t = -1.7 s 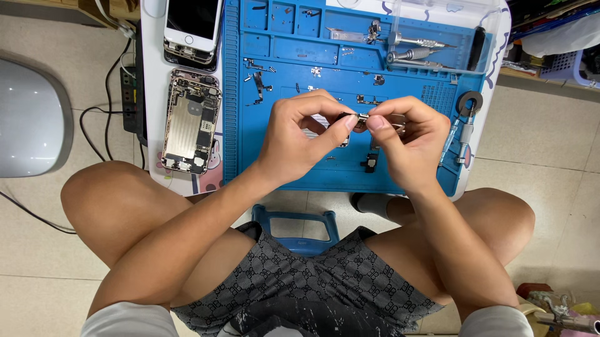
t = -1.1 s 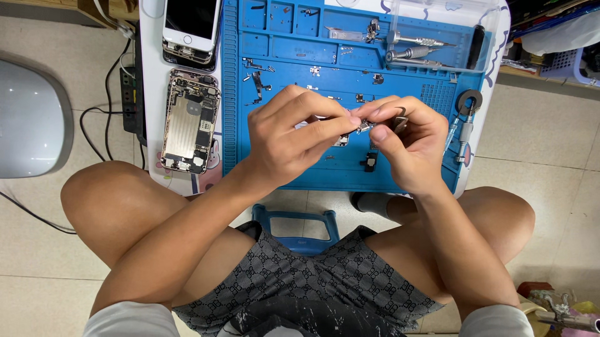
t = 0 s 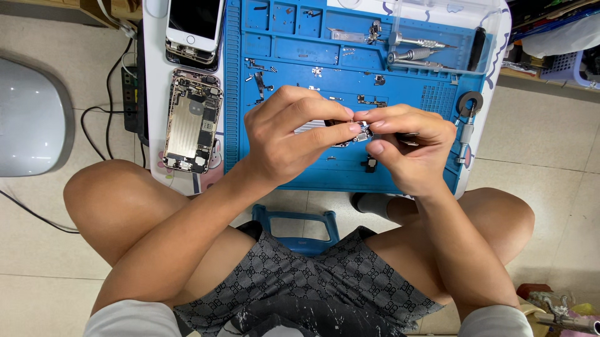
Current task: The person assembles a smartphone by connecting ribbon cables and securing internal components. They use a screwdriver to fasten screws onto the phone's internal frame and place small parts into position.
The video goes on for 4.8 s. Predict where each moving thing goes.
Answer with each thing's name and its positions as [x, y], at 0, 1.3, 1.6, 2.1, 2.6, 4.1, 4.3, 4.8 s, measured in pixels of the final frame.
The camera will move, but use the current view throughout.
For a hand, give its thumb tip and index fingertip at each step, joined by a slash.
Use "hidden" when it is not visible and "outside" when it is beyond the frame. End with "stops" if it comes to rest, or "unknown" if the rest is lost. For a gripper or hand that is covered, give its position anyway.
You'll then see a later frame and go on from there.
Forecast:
black charging port flex cable: [356, 132] [360, 122] [360, 120] [360, 121] [349, 113] stops
curved metal tweezers: [407, 139] [405, 122] [404, 120] [396, 115] [400, 121] [387, 123] [387, 123] [422, 105]
left hand: [349, 124]/[360, 129] [361, 128]/[366, 118] [361, 125]/[367, 116] [361, 124]/[362, 115] [358, 118]/[358, 106] [356, 122]/[359, 110] [356, 121]/[359, 109] [355, 118]/[358, 114]
right hand: [363, 140]/[368, 130] [365, 125]/[373, 122] [366, 123]/[374, 120] [373, 119]/[374, 112] [386, 115]/[381, 105] [383, 116]/[375, 111] [382, 114]/[373, 109] [410, 102]/[409, 90]

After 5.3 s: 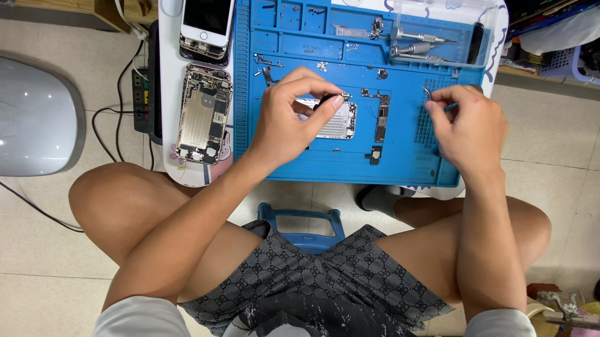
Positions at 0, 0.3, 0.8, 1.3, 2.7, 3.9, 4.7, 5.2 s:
black charging port flex cable: [334, 97] [302, 89] [268, 71] [266, 68] [333, 122] hidden hidden hidden
curved metal tweezers: [433, 99] [412, 109] [420, 126] [432, 152] stops
left hand: [338, 98]/[342, 94] [310, 90]/[315, 82] [275, 72]/[263, 59] [276, 68]/[264, 55] [330, 129]/[339, 121] [341, 132]/[350, 134] stops
right hand: [432, 102]/[430, 102] [412, 112]/[417, 111] [348, 90]/[345, 91] [308, 88]/[309, 90] [374, 131]/[368, 129] [366, 134]/[361, 131] [364, 131]/[361, 130] [365, 129]/[364, 129]

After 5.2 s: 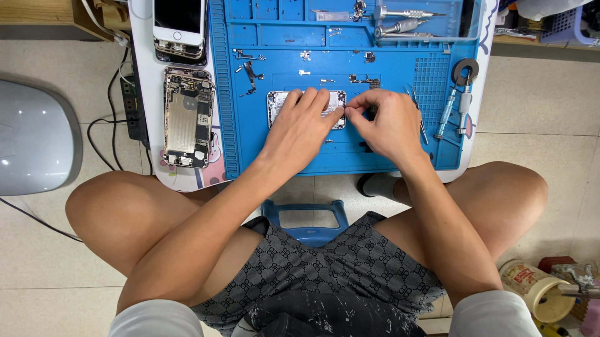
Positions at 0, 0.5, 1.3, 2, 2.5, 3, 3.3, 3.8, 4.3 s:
empty silver phone back housing: [307, 110] [306, 110] [306, 109] [306, 110] [306, 109] [306, 109] [307, 110] [306, 110] [319, 110]
left hand: [323, 118]/[338, 116] [326, 122]/[336, 116] [326, 118]/[336, 114] [326, 117]/[337, 114] [325, 120]/[337, 114] [330, 120]/[339, 114] [329, 119]/[337, 113] [325, 119]/[337, 114] [324, 124]/[326, 103]
right hand: [351, 109]/[350, 109] [350, 108]/[346, 105] [352, 102]/[350, 104] [353, 102]/[352, 106] [352, 101]/[352, 105] [352, 100]/[350, 105] [357, 105]/[351, 107] [407, 93]/[406, 95] [347, 109]/[352, 110]

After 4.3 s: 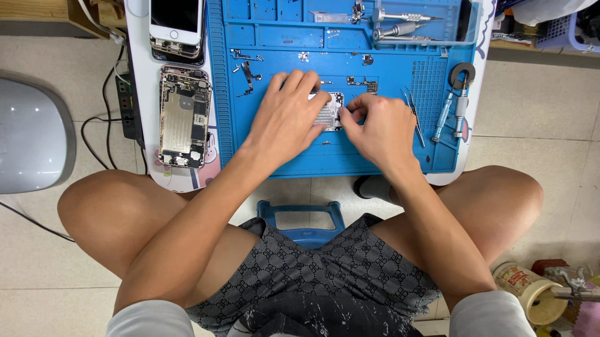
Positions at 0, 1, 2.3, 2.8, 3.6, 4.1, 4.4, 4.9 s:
black charging port flex cable: hidden [303, 114] [336, 118] [339, 119] [342, 127] [421, 77] [418, 82] [418, 82]
empty silver phone back housing: [317, 110] [314, 110] [319, 115] [321, 114] [317, 109] [324, 101] [343, 101] [348, 104]
left hand: [321, 125]/[324, 104] [306, 130]/[299, 94] [307, 140]/[321, 88] [310, 141]/[327, 84] [302, 134]/[317, 77] [312, 127]/[324, 72] [327, 130]/[340, 67] [324, 132]/[341, 66]
right hand: [345, 109]/[350, 111] [344, 112]/[356, 121] [362, 113]/[352, 122] [356, 111]/[352, 120] [351, 129]/[350, 121] [427, 80]/[427, 83] [426, 88]/[434, 92] [390, 106]/[392, 126]

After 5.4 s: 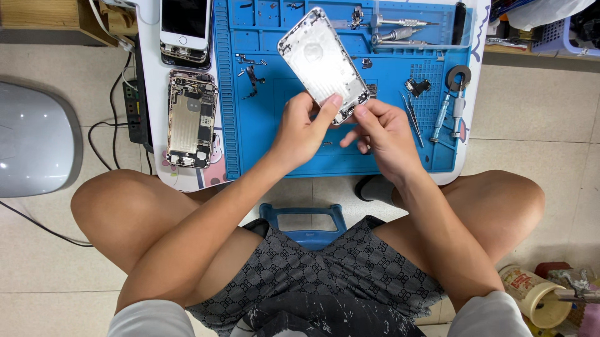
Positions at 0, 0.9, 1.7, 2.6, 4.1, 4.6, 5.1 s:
curved metal tweezers: [412, 119] [403, 114] [360, 119] stops
empty silver phone back housing: [323, 66] [327, 48] [338, 57] [342, 63] [345, 64] [340, 61] [338, 63]
left hand: [343, 96]/[341, 112] [330, 85]/[336, 88] [335, 97]/[342, 97] [335, 100]/[344, 101] [334, 118]/[342, 110] [336, 114]/[346, 104] [336, 115]/[347, 105]
right hand: [357, 109]/[348, 116] [392, 104]/[386, 96] [361, 114]/[346, 109] [356, 117]/[346, 111] [360, 117]/[351, 119] [367, 113]/[356, 114] [368, 114]/[356, 115]

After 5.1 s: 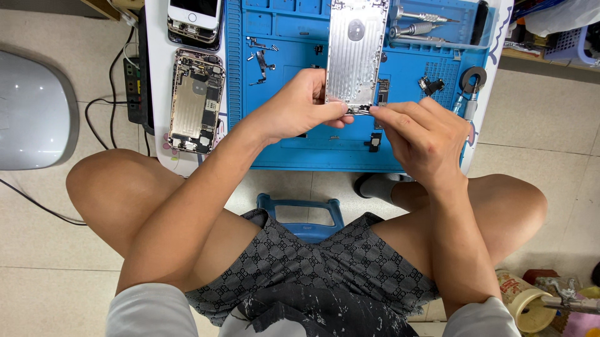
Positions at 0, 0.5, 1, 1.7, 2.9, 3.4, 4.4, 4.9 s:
empty silver phone back housing: [355, 53] [352, 58] [347, 61] stops
left hand: [349, 108]/[361, 99] [350, 113]/[360, 102] stops

